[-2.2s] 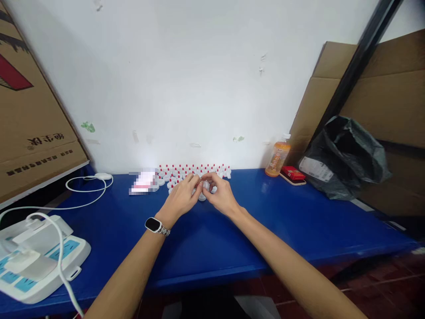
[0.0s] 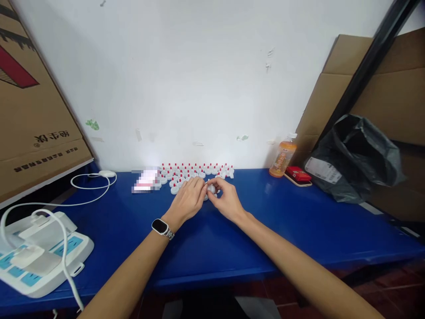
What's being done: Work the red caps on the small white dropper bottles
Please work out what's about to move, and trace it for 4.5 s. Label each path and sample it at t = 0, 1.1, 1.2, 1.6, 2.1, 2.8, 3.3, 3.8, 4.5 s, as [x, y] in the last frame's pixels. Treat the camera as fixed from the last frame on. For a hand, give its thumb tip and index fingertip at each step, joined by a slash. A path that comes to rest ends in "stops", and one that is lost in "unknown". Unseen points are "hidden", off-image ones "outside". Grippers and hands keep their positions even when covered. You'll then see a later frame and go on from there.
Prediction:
small white dropper bottle: hidden hidden [209, 174] [201, 174] [199, 173] hidden hidden hidden hidden
left hand: [206, 187]/[205, 192] [197, 185]/[198, 180] [196, 186]/[198, 181] [193, 183]/[194, 181] [192, 178]/[193, 178] [188, 170]/[188, 179] [197, 183]/[198, 180] [192, 182]/[193, 184] [198, 181]/[196, 186]
right hand: [210, 191]/[206, 187] [212, 170]/[211, 169] [210, 172]/[209, 173] [202, 173]/[205, 172] [202, 171]/[200, 170] [218, 173]/[216, 171] [211, 169]/[210, 169] [198, 173]/[200, 172] [202, 186]/[197, 183]

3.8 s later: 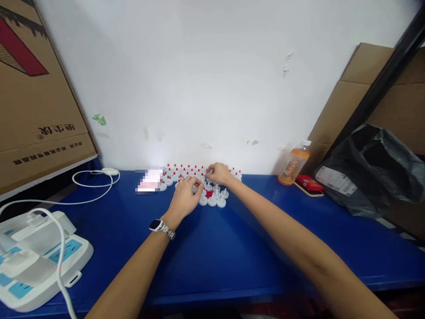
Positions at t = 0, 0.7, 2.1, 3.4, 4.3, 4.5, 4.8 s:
left hand: [202, 185]/[202, 187] [211, 184]/[207, 190] [214, 192]/[211, 196] [216, 189]/[213, 194] [210, 176]/[207, 190] [201, 174]/[199, 188] [212, 190]/[212, 187]
right hand: [206, 175]/[208, 174] [213, 190]/[208, 187] [223, 184]/[221, 184] [218, 191]/[214, 185] [220, 184]/[214, 182] [234, 181]/[230, 178] [228, 178]/[225, 176]

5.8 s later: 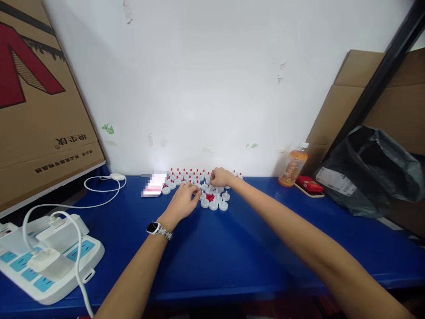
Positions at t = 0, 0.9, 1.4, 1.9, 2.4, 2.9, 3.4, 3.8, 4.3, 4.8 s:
small white dropper bottle: hidden [209, 174] [211, 183] hidden hidden hidden hidden hidden hidden hidden
small white dropper bottle: hidden hidden hidden hidden hidden hidden [213, 176] [211, 176] [219, 189] [218, 185]
left hand: [202, 192]/[202, 196] [205, 191]/[205, 191] [210, 188]/[210, 193] [203, 179]/[203, 189] [213, 193]/[213, 194] [207, 193]/[207, 197] [207, 192]/[206, 197] [206, 193]/[204, 199] [215, 191]/[215, 190] [214, 183]/[212, 191]
right hand: [215, 184]/[212, 184] [212, 170]/[211, 170] [214, 189]/[214, 188] [221, 192]/[217, 187] [220, 172]/[219, 171] [214, 172]/[215, 172] [217, 171]/[216, 171] [213, 172]/[212, 172] [218, 192]/[213, 185] [217, 189]/[213, 180]

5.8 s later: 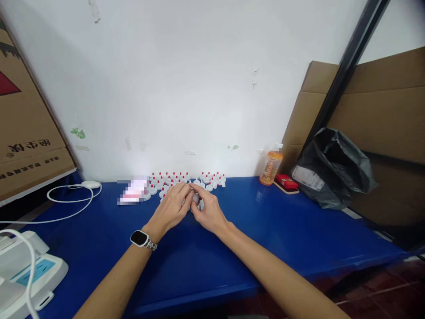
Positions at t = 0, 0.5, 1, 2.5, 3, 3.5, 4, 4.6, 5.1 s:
small white dropper bottle: hidden hidden [215, 195] [201, 197] hidden hidden hidden hidden hidden
small white dropper bottle: hidden hidden hidden hidden [213, 185] [212, 184] [203, 183] [195, 194] [204, 191]
left hand: [192, 194]/[191, 199] [176, 181]/[176, 191] [196, 192]/[195, 195] [197, 196]/[197, 200] [193, 196]/[194, 194] [195, 194]/[198, 197] [195, 190]/[195, 189] [192, 188]/[191, 199] [199, 192]/[198, 201]
right hand: [193, 201]/[188, 183] [214, 185]/[209, 181] [215, 192]/[213, 192] [199, 200]/[194, 190] [215, 197]/[215, 195] [215, 185]/[216, 183] [203, 187]/[206, 183] [193, 202]/[194, 195] [201, 193]/[207, 200]

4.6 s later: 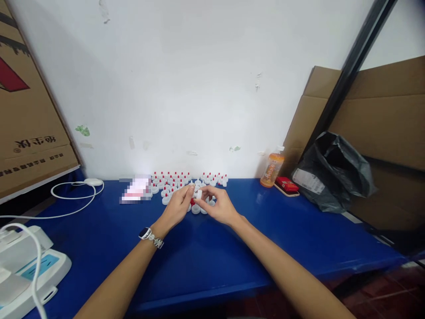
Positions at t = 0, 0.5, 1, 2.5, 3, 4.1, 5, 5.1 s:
small white dropper bottle: [198, 193] [207, 191] [199, 193] hidden hidden hidden hidden hidden
small white dropper bottle: hidden hidden hidden hidden [223, 187] [204, 193] [226, 197] [225, 197]
left hand: [195, 187]/[193, 199] [202, 192]/[201, 201] [197, 188]/[194, 200] [202, 196]/[201, 201] [206, 195]/[204, 201] [201, 185]/[193, 198] [194, 193]/[198, 194] [196, 195]/[198, 198]
right hand: [196, 201]/[197, 194] [203, 193]/[210, 199] [199, 196]/[203, 203] [226, 188]/[227, 184] [221, 190]/[223, 186] [206, 199]/[201, 192] [222, 198]/[222, 194] [221, 198]/[220, 197]

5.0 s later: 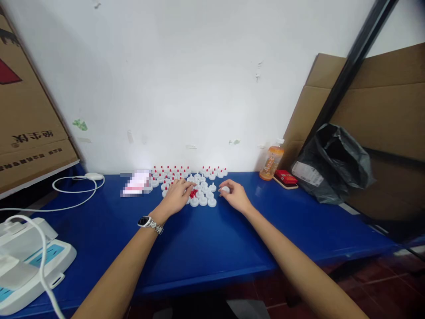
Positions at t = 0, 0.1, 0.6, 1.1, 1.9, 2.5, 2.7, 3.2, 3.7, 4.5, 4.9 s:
small white dropper bottle: [225, 190] [224, 190] [224, 198] [216, 195] [216, 195] hidden hidden hidden hidden hidden hidden
small white dropper bottle: hidden hidden hidden hidden [214, 180] [208, 189] [206, 189] hidden hidden hidden hidden
small white dropper bottle: hidden hidden hidden hidden hidden hidden hidden [202, 201] [195, 212] [194, 204] [202, 200]
left hand: [193, 186]/[197, 187] [195, 188]/[197, 191] [196, 190]/[195, 193] [199, 191]/[199, 195] [198, 188]/[198, 193] [204, 190]/[202, 194] [201, 188]/[201, 194] [171, 170]/[173, 181] [186, 192]/[187, 193] [185, 196]/[186, 195] [187, 198]/[186, 196]
right hand: [221, 190]/[221, 187] [220, 191]/[219, 190] [224, 195]/[223, 187] [221, 181]/[219, 174] [215, 179]/[216, 178] [208, 192]/[202, 187] [204, 192]/[200, 185] [218, 181]/[212, 179] [196, 212]/[192, 213] [198, 203]/[194, 198] [199, 201]/[196, 197]

